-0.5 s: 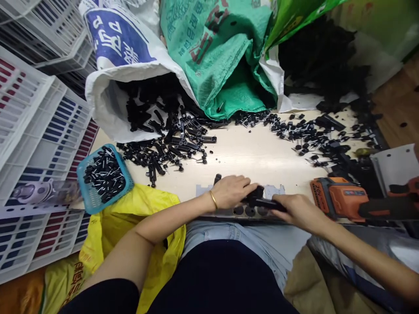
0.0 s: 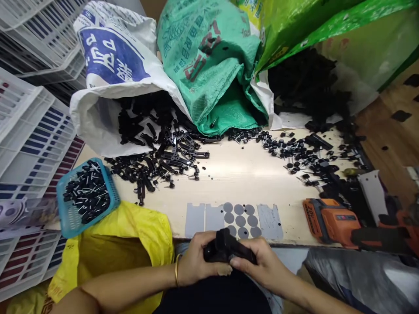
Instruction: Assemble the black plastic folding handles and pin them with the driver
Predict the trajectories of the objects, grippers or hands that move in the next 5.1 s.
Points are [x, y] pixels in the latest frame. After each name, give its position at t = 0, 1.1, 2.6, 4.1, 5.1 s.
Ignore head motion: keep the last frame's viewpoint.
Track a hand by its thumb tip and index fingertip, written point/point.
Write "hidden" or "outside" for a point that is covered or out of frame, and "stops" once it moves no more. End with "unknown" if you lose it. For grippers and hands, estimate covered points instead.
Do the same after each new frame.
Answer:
black folding handle assembly: [228, 249] [238, 248] [232, 157] stops
long black plastic handle piece: hidden hidden [264, 151] [238, 207] [237, 206]
left hand: [234, 274]/[232, 251] [233, 263]/[244, 220] [190, 144]/[190, 138] [228, 205]/[228, 197] [234, 200]/[236, 194]
right hand: [230, 262]/[245, 268] [247, 255]/[255, 250] [268, 159]/[266, 154] [235, 208]/[236, 197] [236, 210]/[235, 194]

